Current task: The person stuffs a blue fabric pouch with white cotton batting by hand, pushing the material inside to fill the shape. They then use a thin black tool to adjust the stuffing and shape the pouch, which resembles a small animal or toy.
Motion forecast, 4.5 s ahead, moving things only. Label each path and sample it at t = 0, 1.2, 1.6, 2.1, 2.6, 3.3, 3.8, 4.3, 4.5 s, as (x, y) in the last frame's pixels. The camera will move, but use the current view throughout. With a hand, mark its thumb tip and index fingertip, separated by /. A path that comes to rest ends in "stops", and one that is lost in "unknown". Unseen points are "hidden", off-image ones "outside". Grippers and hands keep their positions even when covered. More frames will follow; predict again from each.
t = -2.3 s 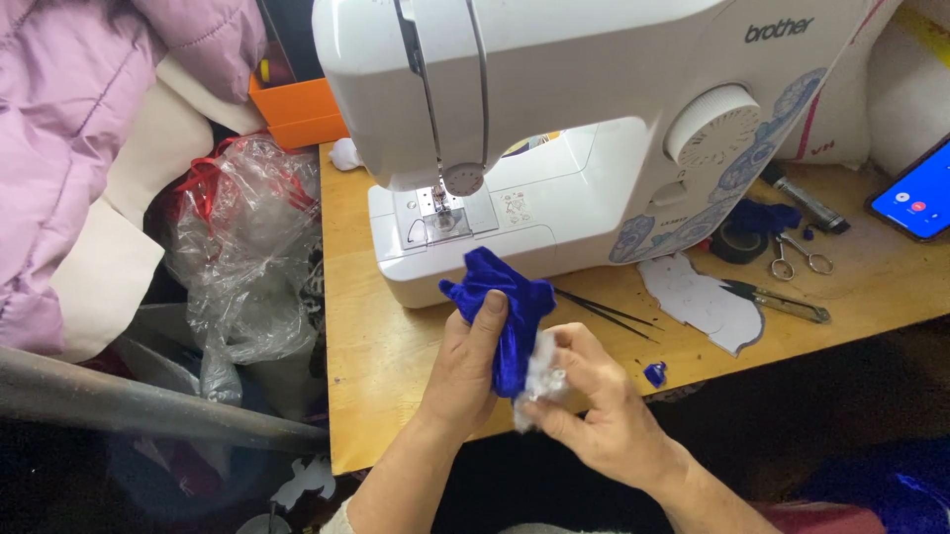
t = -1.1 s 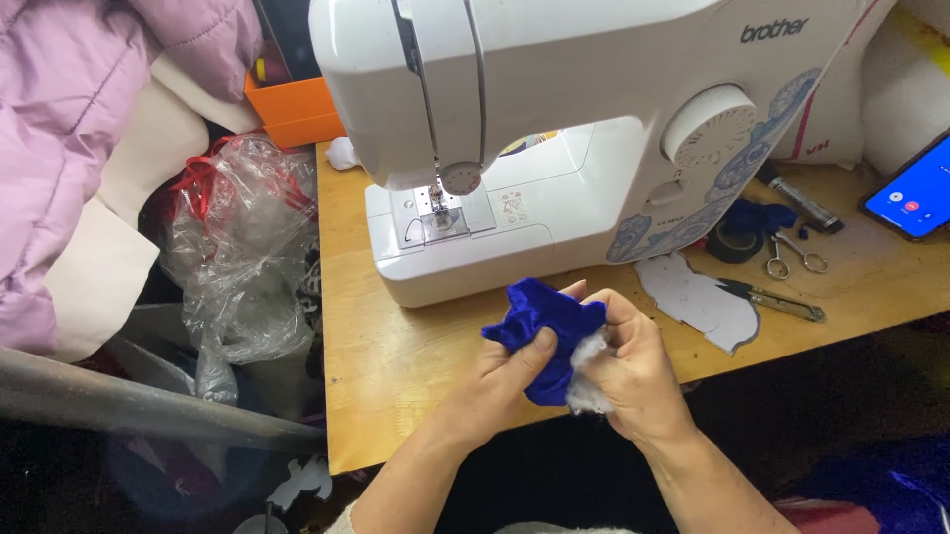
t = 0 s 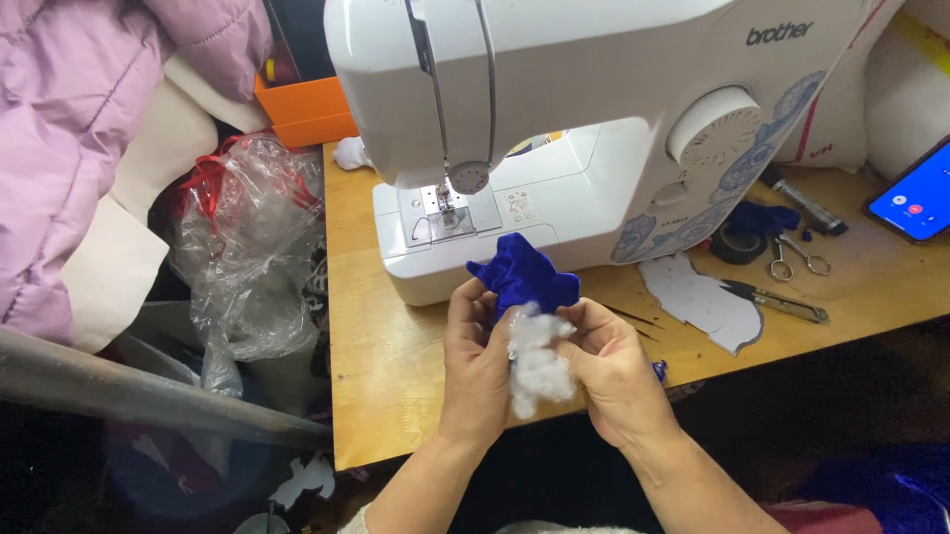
blue velvet animal-shaped pouch: (522, 286) (502, 307) (565, 309) (572, 315) (577, 311) (569, 338) stops
white cotton batting wad: (539, 359) (488, 370) (527, 369) (516, 340) (527, 344) (517, 363) (514, 341) (525, 343) (517, 343)
left hand: (518, 309)/(502, 283) (513, 329)/(473, 309) (511, 344)/(519, 303) (531, 344)/(492, 310) (515, 362)/(548, 350) (511, 390)/(542, 351) (507, 344)/(512, 347) (522, 321)/(539, 297) (526, 352)/(536, 341)
right hand: (542, 341)/(550, 317) (547, 345)/(575, 300) (559, 309)/(540, 294) (571, 310)/(550, 297) (571, 306)/(541, 301) (579, 287)/(559, 274) (557, 313)/(529, 309) (550, 317)/(529, 311) (554, 321)/(533, 311)

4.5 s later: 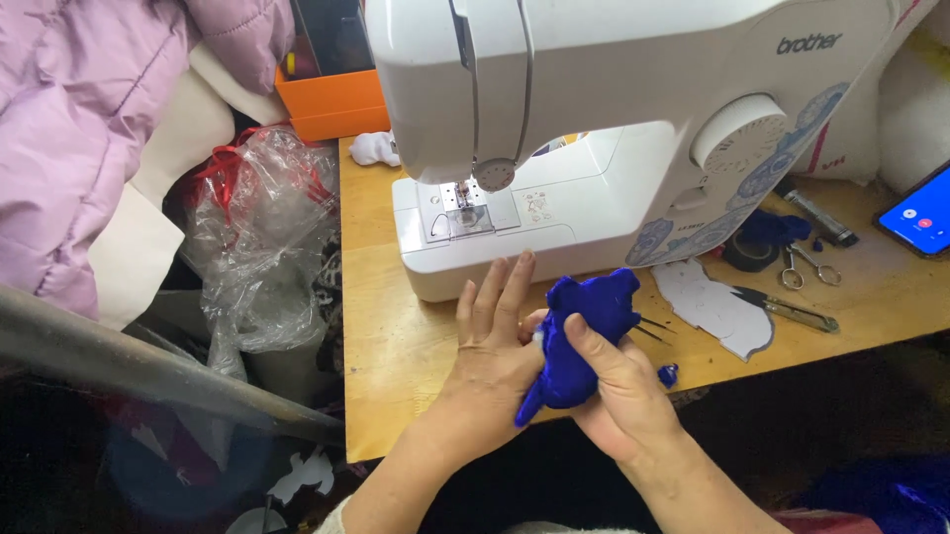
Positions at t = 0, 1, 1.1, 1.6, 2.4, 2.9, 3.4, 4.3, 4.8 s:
blue velvet animal-shaped pouch: (582, 334) (585, 328) (586, 329) (584, 317) (562, 322) (546, 332) (563, 357) (572, 361) (584, 354)
left hand: (546, 348)/(557, 336) (561, 365)/(561, 365) (576, 383)/(560, 385) (570, 391)/(562, 345) (554, 371)/(560, 339) (556, 337)/(543, 302) (553, 375)/(548, 348) (571, 348)/(567, 307) (556, 379)/(550, 405)
right hand: (575, 318)/(551, 309) (598, 303)/(571, 299) (597, 301)/(579, 295) (604, 298)/(571, 270) (586, 299)/(552, 297) (535, 346)/(544, 296) (582, 312)/(573, 294) (589, 317)/(572, 305) (616, 294)/(576, 290)

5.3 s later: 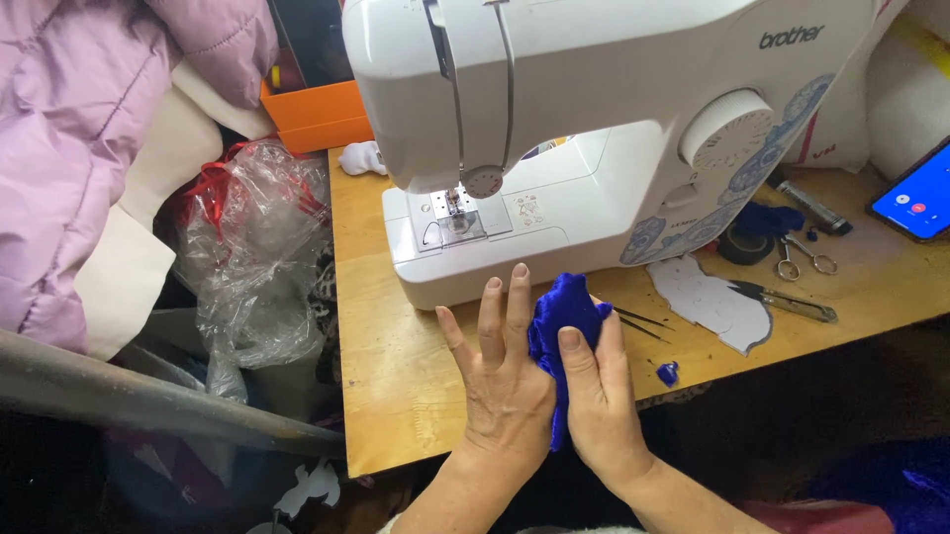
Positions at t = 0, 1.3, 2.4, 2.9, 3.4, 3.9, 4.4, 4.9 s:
blue velvet animal-shaped pouch: (564, 335) (592, 365) (588, 345) (552, 317) (568, 331) (570, 346) (570, 348) (580, 352)
left hand: (551, 319)/(560, 292) (586, 394)/(605, 396) (587, 431)/(615, 365) (552, 329)/(561, 309) (580, 344)/(586, 332) (543, 342)/(574, 320) (558, 326)/(579, 310) (569, 333)/(577, 315)
right hand: (569, 329)/(558, 292) (641, 323)/(588, 300) (605, 333)/(586, 311) (555, 364)/(582, 302) (571, 330)/(548, 308) (570, 344)/(574, 308) (569, 346)/(567, 308) (553, 382)/(583, 326)

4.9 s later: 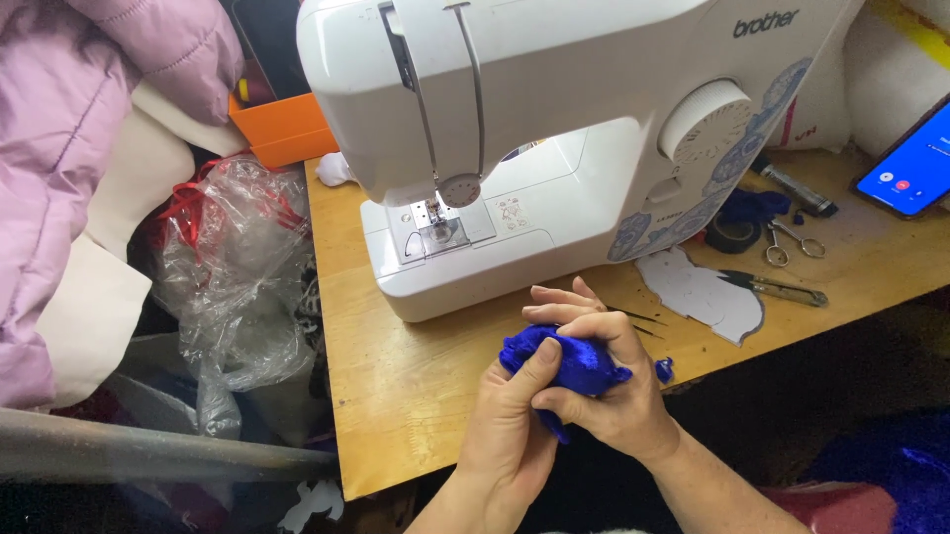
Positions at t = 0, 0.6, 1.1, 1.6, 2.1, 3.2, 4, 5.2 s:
blue velvet animal-shaped pouch: (563, 365) (581, 373) (575, 370) (590, 375) (591, 367) (607, 336) (536, 354) (536, 366)
left hand: (551, 345)/(560, 322) (550, 357)/(588, 350) (553, 341)/(571, 326) (562, 373)/(601, 354) (552, 335)/(574, 317) (537, 363)/(546, 335) (523, 344)/(520, 303) (529, 339)/(529, 299)
right hand: (536, 400)/(563, 340) (586, 390)/(564, 350) (545, 381)/(565, 335) (582, 383)/(567, 355) (575, 378)/(585, 324) (651, 263)/(627, 258) (575, 394)/(589, 366) (566, 392)/(555, 399)

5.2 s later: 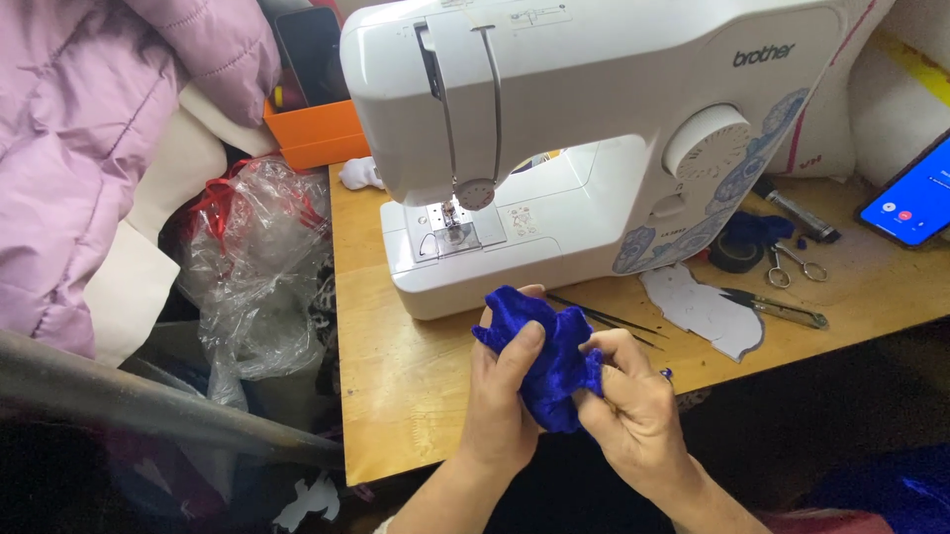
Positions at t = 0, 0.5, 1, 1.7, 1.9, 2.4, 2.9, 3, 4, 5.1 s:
blue velvet animal-shaped pouch: (543, 356) (554, 360) (566, 368) (580, 357) (555, 367) (576, 376) (577, 392) (574, 385) (577, 381) (603, 381)
left hand: (539, 328)/(540, 295) (577, 335)/(579, 349) (601, 364)/(608, 372) (544, 328)/(550, 301) (569, 327)/(556, 328) (581, 330)/(587, 338) (615, 370)/(639, 366) (608, 352)/(633, 350) (601, 340)/(614, 349) (592, 360)/(566, 325)
right hand: (571, 382)/(560, 390) (577, 416)/(531, 356) (559, 426)/(589, 426) (556, 428)/(562, 404) (554, 432)/(570, 413) (547, 446)/(575, 445) (556, 464)/(540, 398) (557, 459)/(549, 418) (559, 451)/(570, 450) (667, 427)/(553, 389)

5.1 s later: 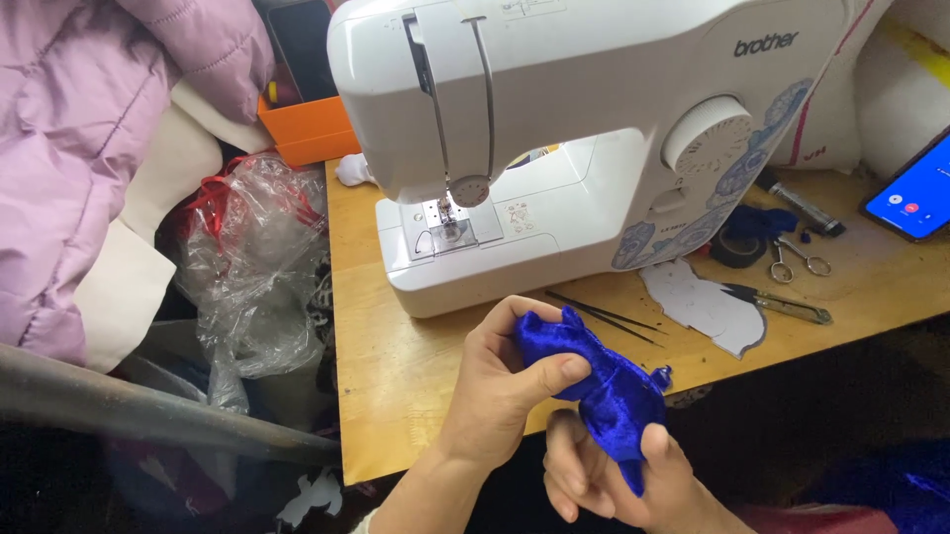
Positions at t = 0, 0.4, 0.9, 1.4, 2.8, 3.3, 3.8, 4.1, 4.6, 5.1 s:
blue velvet animal-shaped pouch: (597, 384) (602, 386) (511, 334) (497, 328) (572, 359) (581, 361) (567, 338) (571, 353) (581, 370) (583, 365)
thin black tweezers: (603, 314) (603, 314) (603, 314) (619, 296) hidden hidden (588, 386) (585, 404) hidden hidden
left hand: (585, 364)/(559, 327) (587, 352)/(553, 353) (458, 324)/(459, 294) (439, 322)/(450, 314) (534, 364)/(512, 351) (569, 382)/(538, 345) (537, 356)/(511, 350) (535, 353)/(506, 339) (557, 369)/(533, 350) (547, 363)/(541, 339)
right hand: (661, 433)/(546, 392) (674, 425)/(540, 437) (608, 364)/(603, 336) (650, 314)/(654, 306) (616, 380)/(616, 399) (604, 374)/(613, 393) (596, 395)/(596, 391) (589, 408)/(587, 402) (580, 412)/(584, 420) (589, 397)/(596, 414)

